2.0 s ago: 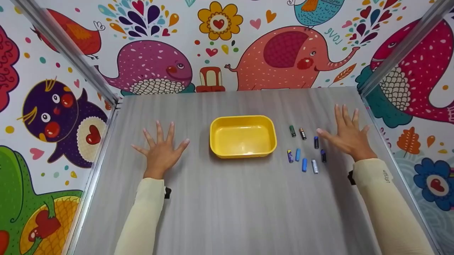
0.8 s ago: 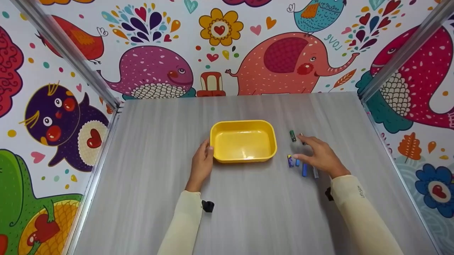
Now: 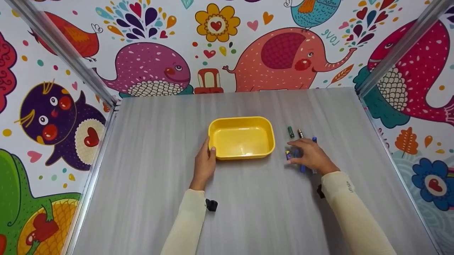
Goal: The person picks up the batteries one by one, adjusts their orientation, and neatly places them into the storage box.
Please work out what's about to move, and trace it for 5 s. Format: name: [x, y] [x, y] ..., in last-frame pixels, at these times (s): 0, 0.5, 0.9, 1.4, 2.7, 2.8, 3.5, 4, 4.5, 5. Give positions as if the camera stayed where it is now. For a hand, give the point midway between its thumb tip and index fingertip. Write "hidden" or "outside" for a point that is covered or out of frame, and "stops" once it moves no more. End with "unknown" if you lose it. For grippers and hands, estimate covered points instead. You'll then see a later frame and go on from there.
purple battery with yellow tip: [288, 156] [288, 156] [288, 157] [288, 157] [275, 138] [270, 136] [246, 131] [231, 133] [220, 133] [216, 137]
right hand: [287, 157] [286, 159] [285, 161] [285, 162] [274, 142] [269, 140] [245, 134] [230, 136] [217, 135] [214, 140]

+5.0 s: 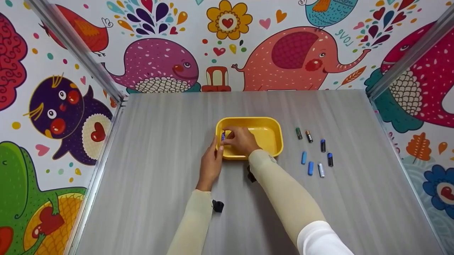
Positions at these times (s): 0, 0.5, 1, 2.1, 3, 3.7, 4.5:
right hand: [221, 139] [219, 141] [220, 143] [221, 143] [245, 128] [287, 129] [303, 151]

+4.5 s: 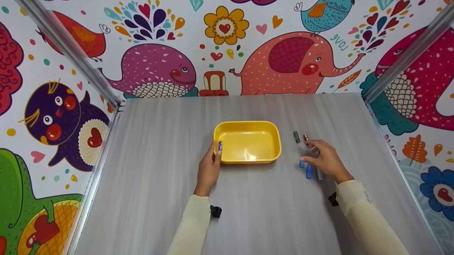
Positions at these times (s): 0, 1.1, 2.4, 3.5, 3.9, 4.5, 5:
light blue battery: [302, 161] [302, 161] [293, 150] [252, 134] [239, 135] [225, 139] [223, 143]
right hand: [301, 154] [299, 166] [290, 154] [250, 137] [237, 139] [223, 143] [220, 147]

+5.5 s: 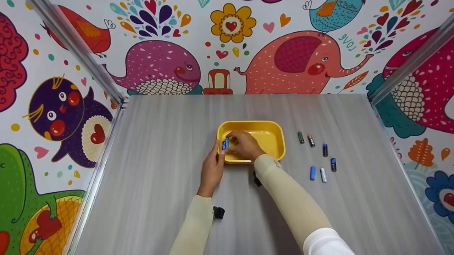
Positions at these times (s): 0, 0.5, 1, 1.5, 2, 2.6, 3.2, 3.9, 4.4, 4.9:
right hand: [225, 147] [224, 149] [224, 148] [225, 147] [225, 139] [253, 132] [301, 133] [323, 145] [325, 149] [323, 151]

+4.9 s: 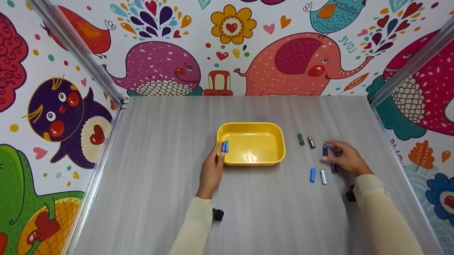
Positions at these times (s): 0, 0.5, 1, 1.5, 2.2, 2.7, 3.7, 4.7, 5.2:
black battery with blue end: [325, 151] [325, 151] [326, 151] [325, 145] [292, 140] [267, 138] [235, 140] [231, 144] [231, 145]
right hand: [323, 153] [321, 155] [321, 154] [320, 149] [289, 143] [264, 141] [232, 145] [228, 150] [227, 151]

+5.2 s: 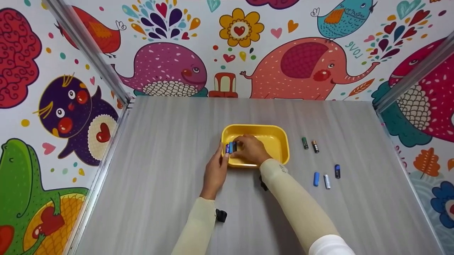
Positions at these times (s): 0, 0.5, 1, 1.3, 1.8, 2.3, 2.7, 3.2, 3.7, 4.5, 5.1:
right hand: [231, 153] [230, 151] [232, 147] [241, 138] [283, 133] [319, 147] [333, 162] [332, 171] [332, 173] stops

